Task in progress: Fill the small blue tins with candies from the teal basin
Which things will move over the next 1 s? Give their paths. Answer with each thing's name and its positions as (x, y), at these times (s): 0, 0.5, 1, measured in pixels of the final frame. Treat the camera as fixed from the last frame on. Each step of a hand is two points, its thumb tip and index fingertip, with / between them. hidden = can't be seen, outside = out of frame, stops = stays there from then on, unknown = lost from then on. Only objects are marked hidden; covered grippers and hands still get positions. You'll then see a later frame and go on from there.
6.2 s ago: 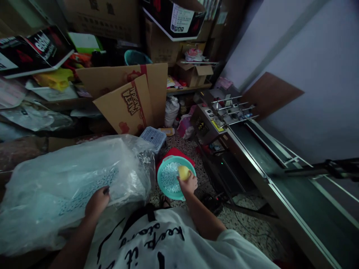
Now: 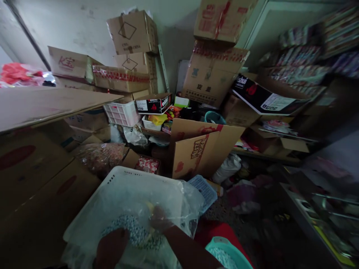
left hand: (125, 231)/(124, 241) (124, 227)/(125, 239) (125, 223)/(123, 236)

